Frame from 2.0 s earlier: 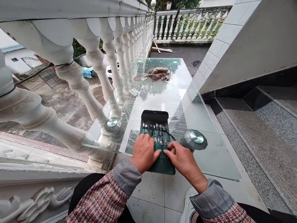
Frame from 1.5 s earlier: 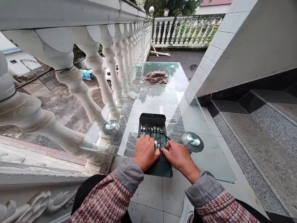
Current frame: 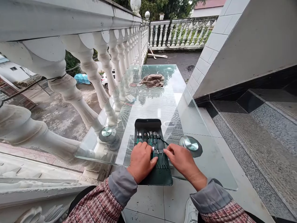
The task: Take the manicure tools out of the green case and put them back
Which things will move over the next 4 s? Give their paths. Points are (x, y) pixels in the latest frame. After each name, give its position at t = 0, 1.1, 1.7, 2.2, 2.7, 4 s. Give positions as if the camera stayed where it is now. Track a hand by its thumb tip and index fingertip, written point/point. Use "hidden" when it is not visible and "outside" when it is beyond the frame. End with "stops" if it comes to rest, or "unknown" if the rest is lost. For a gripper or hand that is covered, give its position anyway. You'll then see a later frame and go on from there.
right hand: (166, 148)/(169, 155) (166, 153)/(169, 158) (165, 152)/(165, 153) (170, 152)/(168, 155) (172, 154)/(167, 156) (178, 149)/(174, 152)

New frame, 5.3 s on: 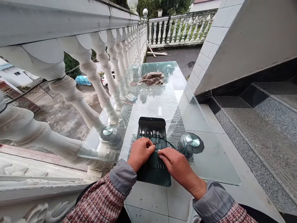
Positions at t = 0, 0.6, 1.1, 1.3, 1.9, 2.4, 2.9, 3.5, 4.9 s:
flat green manicure tool: hidden (159, 145) (186, 144) (186, 145) hidden hidden hidden hidden hidden
slim green manicure tool: hidden hidden hidden hidden hidden (160, 159) (178, 150) (178, 149) hidden
slim green manicure tool: hidden hidden hidden hidden hidden hidden hidden (158, 160) (177, 148)
left hand: (152, 146)/(152, 149) (157, 146)/(156, 150) (152, 152)/(147, 154) (151, 151)/(148, 154) (151, 142)/(149, 148) (162, 150)/(159, 153) (155, 152)/(154, 153) (155, 150)/(152, 152) (154, 150)/(151, 152)
right hand: (162, 155)/(158, 156) (152, 150)/(154, 151) (183, 149)/(180, 144) (184, 149)/(181, 145) (175, 149)/(172, 144) (161, 157)/(163, 160) (182, 150)/(179, 144) (162, 158)/(161, 162) (171, 155)/(172, 158)

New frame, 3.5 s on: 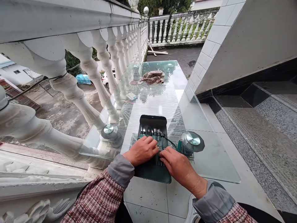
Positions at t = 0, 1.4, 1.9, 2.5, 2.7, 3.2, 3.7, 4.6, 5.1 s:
slim green manicure tool: (159, 157) (178, 146) (178, 145) hidden hidden hidden hidden hidden hidden
slim green manicure tool: hidden hidden (165, 155) (178, 148) (179, 146) hidden hidden hidden hidden
slim green manicure tool: hidden hidden hidden hidden hidden hidden hidden (155, 150) (182, 145)
left hand: (155, 148)/(153, 150) (155, 148)/(152, 150) (161, 152)/(163, 150) (161, 152)/(158, 155) (159, 151)/(156, 152) (154, 149)/(153, 150) (156, 151)/(153, 151) (153, 144)/(153, 145) (139, 144)/(140, 148)
right hand: (162, 156)/(162, 159) (172, 153)/(173, 156) (165, 154)/(171, 163) (176, 154)/(177, 158) (164, 159)/(165, 163) (159, 155)/(165, 158) (159, 156)/(165, 159) (157, 150)/(158, 155) (183, 139)/(185, 144)

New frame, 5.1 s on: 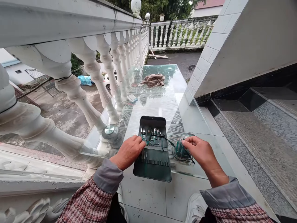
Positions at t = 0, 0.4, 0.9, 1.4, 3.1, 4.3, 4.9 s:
slim steel-tipped manicure tool: (146, 155) (146, 155) (146, 155) (145, 156) (177, 146) hidden hidden
left hand: (139, 144)/(140, 148) (136, 146)/(138, 150) (136, 155)/(137, 155) (143, 171)/(133, 163) (149, 159)/(142, 157) (147, 154)/(145, 156) (143, 167)/(145, 154)
right hand: (182, 140)/(184, 145) (187, 150)/(188, 151) (178, 149)/(178, 148) (149, 154)/(144, 153) (174, 139)/(174, 142) (150, 152)/(145, 155) (147, 150)/(144, 148)

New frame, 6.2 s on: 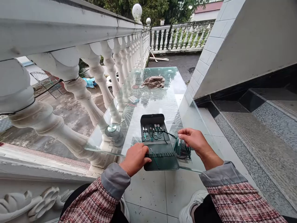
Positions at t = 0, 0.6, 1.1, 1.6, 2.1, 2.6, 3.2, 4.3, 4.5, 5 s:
slim green manicure tool: hidden hidden hidden hidden (147, 144) (147, 142) (174, 141) stops
left hand: (149, 162)/(146, 156) (142, 155)/(139, 153) (145, 147)/(144, 146) (146, 144)/(145, 146) (145, 143)/(145, 145) (142, 149)/(147, 140) (142, 148)/(146, 137) (141, 146)/(145, 140) stops
right hand: (179, 135)/(178, 134) (175, 134)/(175, 135) (157, 142)/(155, 143) (148, 148)/(150, 150) (148, 145)/(149, 149) (150, 138)/(149, 141) (175, 134)/(176, 137) (177, 134)/(180, 142) (180, 133)/(178, 136) (177, 140)/(181, 147)

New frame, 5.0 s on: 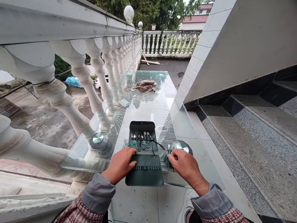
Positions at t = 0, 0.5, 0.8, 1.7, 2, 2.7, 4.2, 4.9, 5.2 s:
green cuticle nipper: (159, 144) (159, 144) (159, 144) (155, 144) (159, 153) (173, 130) (168, 129) stops
nail clippers: (147, 137) (147, 137) (147, 137) (147, 137) (147, 137) (147, 137) (149, 142) (158, 126) (158, 125)
left hand: (133, 161)/(136, 154) (133, 161)/(136, 154) (133, 161)/(136, 155) (154, 185)/(153, 159) (155, 180)/(153, 157) (156, 166)/(153, 156) (163, 176)/(156, 172) (161, 176)/(155, 170) (160, 174)/(154, 169)
right hand: (171, 154)/(175, 162) (167, 149)/(168, 156) (164, 157)/(164, 160) (161, 148)/(158, 149) (167, 156)/(162, 156) (177, 132)/(175, 132) (151, 138)/(147, 136) (159, 131)/(156, 130) (160, 139)/(155, 139)

